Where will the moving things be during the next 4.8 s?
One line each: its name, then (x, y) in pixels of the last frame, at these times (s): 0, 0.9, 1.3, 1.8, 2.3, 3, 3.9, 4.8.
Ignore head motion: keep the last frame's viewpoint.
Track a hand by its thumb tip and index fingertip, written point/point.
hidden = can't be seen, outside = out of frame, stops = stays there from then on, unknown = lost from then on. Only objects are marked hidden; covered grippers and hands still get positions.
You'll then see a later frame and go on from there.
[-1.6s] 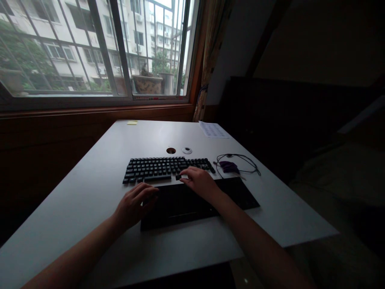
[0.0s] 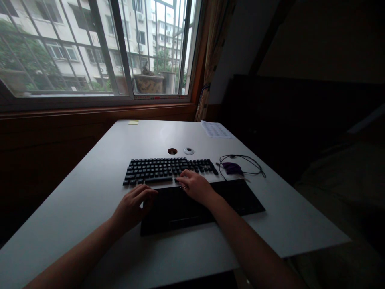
wire keycap puller: (184, 187) (184, 186) (187, 181) (223, 180) (226, 202) (228, 204) (227, 199) (173, 194)
black keycap: hidden hidden hidden hidden hidden (218, 214) (213, 208) (160, 198)
left hand: (152, 197)/(158, 195) (152, 197)/(158, 195) (152, 198)/(157, 196) (154, 200)/(158, 201) (153, 202)/(159, 203) (153, 203)/(158, 204) (154, 204)/(160, 203) (154, 202)/(159, 191)
right hand: (182, 184)/(176, 181) (181, 181)/(176, 177) (182, 178)/(179, 174) (222, 170)/(219, 179) (224, 195)/(225, 204) (222, 197)/(221, 207) (223, 192)/(220, 201) (179, 188)/(174, 190)

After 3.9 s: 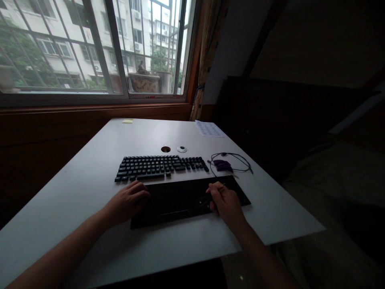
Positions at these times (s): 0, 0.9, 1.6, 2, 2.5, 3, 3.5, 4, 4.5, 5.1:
wire keycap puller: (214, 193) (163, 188) (166, 193) (166, 193) (165, 195) (182, 191) (167, 200) stops
black keycap: (201, 201) (151, 192) (150, 193) (152, 194) (148, 187) (149, 187) (153, 194) (153, 197) stops
left hand: (145, 199)/(151, 198) (145, 197)/(149, 186) (148, 196)/(149, 190) (148, 195)/(151, 190) (143, 187)/(147, 185) (144, 188)/(146, 186) (147, 195)/(147, 185) (149, 199)/(151, 193) (148, 201)/(152, 197) (148, 201)/(153, 197)
right hand: (210, 186)/(208, 194) (169, 183)/(165, 185) (161, 195)/(158, 193) (162, 196)/(157, 193) (161, 197)/(157, 195) (176, 187)/(174, 192) (160, 198)/(159, 194) (156, 202)/(155, 195) stops

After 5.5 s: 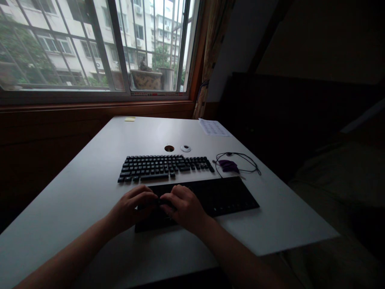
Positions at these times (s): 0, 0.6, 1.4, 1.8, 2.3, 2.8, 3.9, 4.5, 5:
wire keycap puller: (170, 206) (170, 205) (172, 205) (172, 205) (184, 184) (187, 176) (186, 184) stops
black keycap: (158, 200) (158, 200) (159, 200) (159, 200) (175, 184) (180, 176) stops
left hand: (152, 204)/(157, 199) (153, 204)/(156, 199) (153, 202)/(156, 198) (153, 203)/(156, 198) (149, 194)/(153, 188) (146, 193)/(151, 189) (147, 194)/(153, 192) stops
right hand: (162, 207)/(162, 200) (162, 207)/(161, 199) (164, 205)/(162, 198) (164, 205)/(162, 198) (180, 186)/(179, 183) (184, 177)/(183, 175) (188, 180)/(178, 176) stops

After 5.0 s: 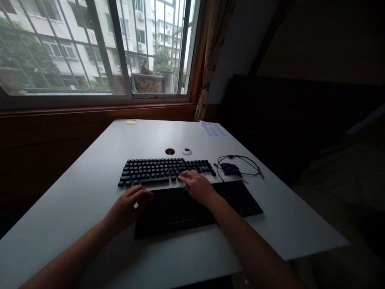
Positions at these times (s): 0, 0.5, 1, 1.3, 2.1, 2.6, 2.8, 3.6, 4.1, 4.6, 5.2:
wire keycap puller: (186, 188) (187, 187) (184, 191) (183, 191) (186, 187) (186, 187) (198, 180) (230, 207) (227, 207) (229, 205) (227, 203)
right hand: (188, 184)/(179, 178) (188, 183)/(178, 176) (183, 185)/(172, 179) (183, 185)/(172, 179) (188, 185)/(178, 179) (188, 183)/(178, 178) (191, 173)/(185, 170) (221, 202)/(225, 215) (219, 201)/(225, 212) (219, 201)/(223, 213) (215, 198)/(218, 211)

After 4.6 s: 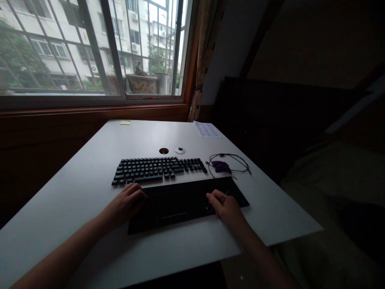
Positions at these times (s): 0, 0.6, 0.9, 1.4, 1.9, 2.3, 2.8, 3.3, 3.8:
wire keycap puller: (218, 199) (216, 197) (217, 197) (217, 196) (177, 192) (170, 198) (167, 202) (169, 212) (175, 205)
black keycap: (209, 209) (209, 209) (209, 209) (205, 205) (159, 199) (153, 202) (151, 203) (151, 204) (148, 198)
left hand: (143, 200)/(145, 200) (143, 201)/(145, 200) (143, 201)/(145, 200) (143, 200)/(146, 200) (147, 204)/(151, 196) (148, 206)/(153, 198) (148, 207)/(150, 200) (148, 204)/(149, 203) (144, 195)/(145, 195)
right hand: (209, 195)/(213, 206) (205, 193)/(208, 205) (207, 193)/(210, 205) (206, 191)/(209, 202) (168, 192)/(166, 196) (159, 203)/(157, 199) (158, 209)/(156, 203) (158, 217)/(153, 212) (164, 207)/(163, 208)

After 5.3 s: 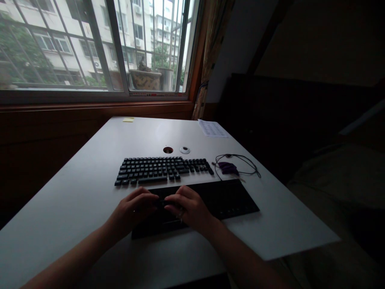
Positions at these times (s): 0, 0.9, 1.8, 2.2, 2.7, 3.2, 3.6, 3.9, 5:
wire keycap puller: (178, 210) (192, 182) (195, 176) (192, 183) (191, 182) (213, 170) (243, 197) (236, 210) (227, 198)
black keycap: (161, 202) (181, 179) (185, 175) stops
right hand: (168, 209)/(166, 201) (185, 183)/(184, 180) (189, 177)/(187, 173) (189, 180)/(183, 178) (188, 180)/(183, 178) (206, 162)/(200, 167) (237, 185)/(235, 197) (224, 206)/(229, 215) (218, 192)/(222, 201)

